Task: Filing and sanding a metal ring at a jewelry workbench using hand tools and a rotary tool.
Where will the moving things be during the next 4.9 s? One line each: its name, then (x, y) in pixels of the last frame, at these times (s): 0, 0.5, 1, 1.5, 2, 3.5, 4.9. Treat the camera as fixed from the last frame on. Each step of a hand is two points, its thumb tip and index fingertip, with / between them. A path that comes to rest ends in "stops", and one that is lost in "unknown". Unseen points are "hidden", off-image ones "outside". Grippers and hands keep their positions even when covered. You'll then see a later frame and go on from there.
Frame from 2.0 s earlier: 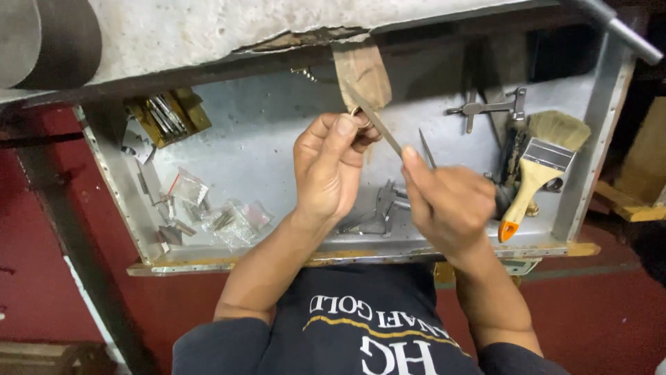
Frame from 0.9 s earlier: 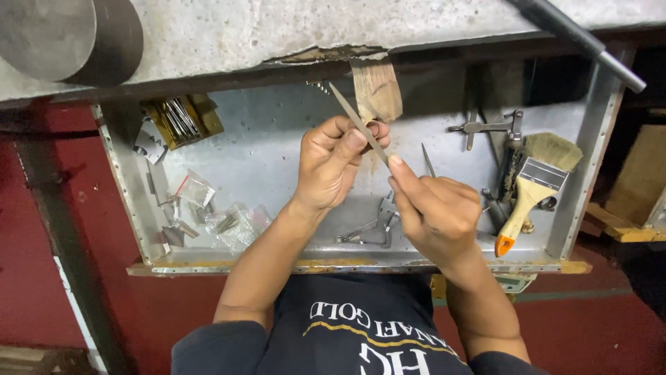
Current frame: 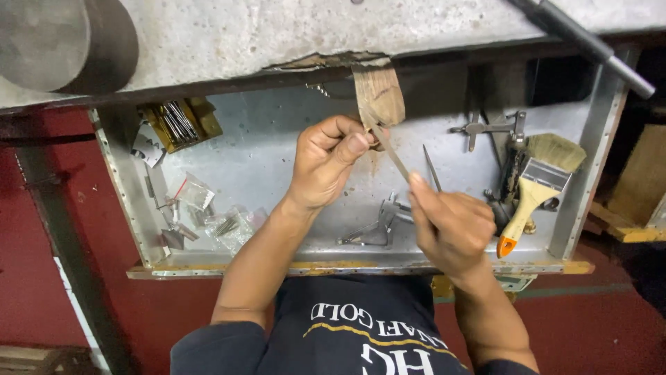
small gold ring: (373, 136) (375, 133) (360, 129) stops
tapered metal hand file: (403, 170) (373, 143) (401, 171) (397, 178) (379, 150) (382, 169) (389, 173)
left hand: (364, 136)/(370, 141) (367, 139)/(366, 142) (359, 130)/(348, 116) (361, 126)/(347, 114) (366, 126)/(351, 112) (363, 127)/(350, 115) (365, 127)/(353, 121)
right hand: (418, 189)/(412, 178) (398, 164)/(387, 154) (416, 194)/(409, 180) (410, 202)/(405, 188) (396, 181)/(385, 164) (391, 200)/(388, 185) (400, 201)/(397, 186)

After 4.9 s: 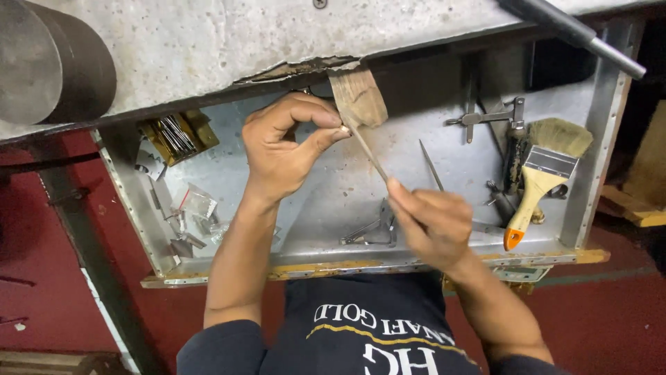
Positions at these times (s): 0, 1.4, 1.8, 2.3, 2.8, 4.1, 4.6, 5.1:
tapered metal hand file: (380, 171) (380, 177) (379, 176) (365, 153) (383, 177) (375, 162) (383, 170) (372, 142)
left hand: (348, 128)/(335, 123) (346, 134)/(334, 127) (349, 130)/(336, 123) (345, 128)/(334, 124) (348, 128)/(337, 124) (342, 134)/(342, 138) (349, 133)/(336, 129) (346, 128)/(336, 127)
right hand: (394, 198)/(388, 184) (391, 202)/(384, 186) (393, 199)/(385, 184) (394, 184)/(374, 169) (396, 200)/(388, 186) (389, 190)/(383, 177) (398, 202)/(392, 186) (400, 166)/(382, 153)

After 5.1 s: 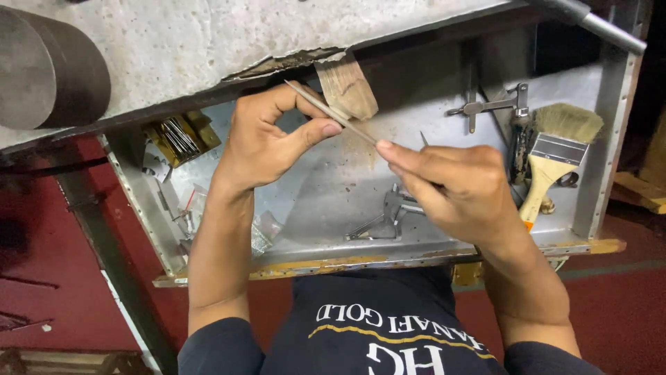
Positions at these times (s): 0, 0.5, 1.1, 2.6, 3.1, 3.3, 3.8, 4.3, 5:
small gold ring: (339, 122) (336, 123) (335, 122) (338, 118) (339, 118) (335, 121) (337, 113) (338, 118) (365, 177)
tapered metal hand file: (365, 136) (386, 161) (357, 134) (359, 129) (384, 157) (362, 138) (378, 149) (373, 160) (352, 133)
left hand: (337, 124)/(327, 123) (338, 127)/(330, 124) (336, 124)/(330, 121) (338, 117)/(333, 113) (344, 123)/(332, 116) (337, 121)/(329, 121) (333, 114)/(334, 111) (338, 118)/(333, 119) (369, 193)/(362, 177)
right hand: (395, 160)/(376, 147) (410, 186)/(401, 172) (388, 163)/(374, 151) (387, 158)/(375, 147) (402, 184)/(396, 174) (398, 167)/(378, 154) (398, 174)/(388, 162) (381, 187)/(378, 177) (376, 174)/(370, 168)

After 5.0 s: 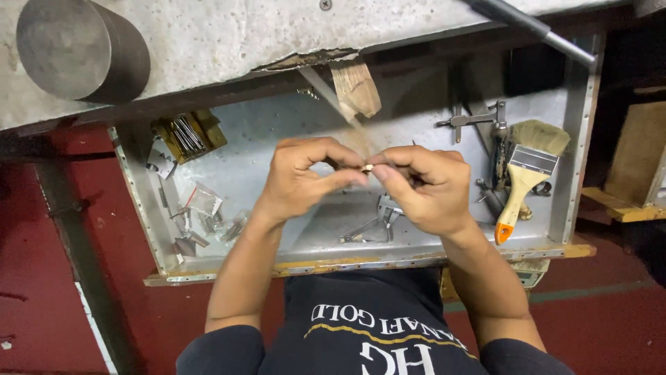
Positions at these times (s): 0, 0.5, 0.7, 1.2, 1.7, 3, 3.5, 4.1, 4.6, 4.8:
small gold ring: (368, 168) (347, 128) (343, 125) (342, 117) stops
tapered metal hand file: (359, 129) (384, 155) (387, 169) (373, 144) (387, 164) (373, 146) (380, 157) (380, 156) (374, 146) (380, 153)
left hand: (372, 180)/(367, 167) (346, 132)/(347, 133) (342, 127)/(344, 129) (345, 114)/(340, 116) (342, 112)/(341, 118) (338, 110)/(337, 119) (343, 111)/(342, 115) stops
right hand: (378, 166)/(373, 160) (399, 184)/(392, 169) (398, 195)/(395, 180) (394, 171)/(384, 159) (401, 187)/(393, 174) (396, 174)/(384, 160) (395, 183)/(388, 172) (394, 182)/(388, 173) (390, 171)/(381, 160) (395, 178)/(388, 168)

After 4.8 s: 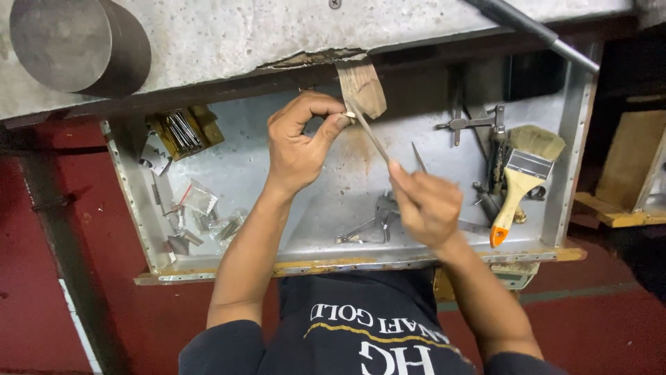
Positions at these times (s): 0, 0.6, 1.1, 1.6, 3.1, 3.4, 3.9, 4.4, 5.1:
tapered metal hand file: (383, 153) (368, 134) (383, 162) (378, 150) (382, 149) (370, 131) (388, 163) (370, 136) (372, 140)
left hand: (347, 110)/(345, 112) (344, 107)/(345, 112) (344, 109)/(345, 114) (351, 114)/(347, 114) (356, 116)/(349, 111) (359, 117)/(349, 112) (359, 119)/(352, 114) (350, 117)/(344, 115) (351, 117)/(343, 113)
right hand: (397, 179)/(391, 169) (395, 163)/(377, 153) (395, 187)/(390, 178) (395, 176)/(387, 162) (398, 178)/(392, 167) (397, 161)/(385, 149) (398, 188)/(393, 177) (395, 167)/(385, 154) (397, 168)/(386, 155)

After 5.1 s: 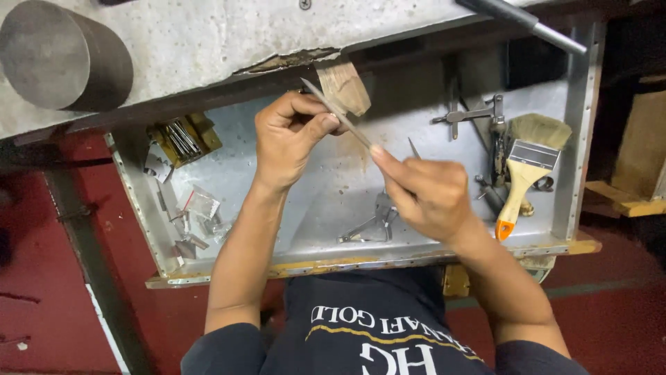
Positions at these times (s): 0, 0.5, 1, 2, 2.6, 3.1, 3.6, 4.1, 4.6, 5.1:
small gold ring: (337, 116) (338, 113) (338, 114) (337, 116) (330, 124) (346, 133) (334, 118) (336, 117) (338, 147) (347, 187)
tapered metal hand file: (360, 138) (371, 145) (370, 150) (378, 158) (383, 159) (381, 160) (362, 141) (374, 159) (422, 175) (435, 204)
left hand: (338, 116)/(330, 112) (333, 115)/(334, 111) (334, 119)/(331, 113) (342, 118)/(334, 114) (332, 131)/(316, 113) (350, 140)/(340, 134) (341, 123)/(326, 112) (343, 123)/(328, 113) (348, 153)/(337, 145) (362, 198)/(347, 192)
right hand: (388, 165)/(374, 152) (396, 170)/(388, 159) (390, 176)/(385, 167) (401, 186)/(393, 174) (406, 176)/(393, 164) (396, 180)/(388, 168) (382, 170)/(372, 160) (394, 188)/(387, 179) (440, 200)/(433, 188) (550, 206)/(514, 167)

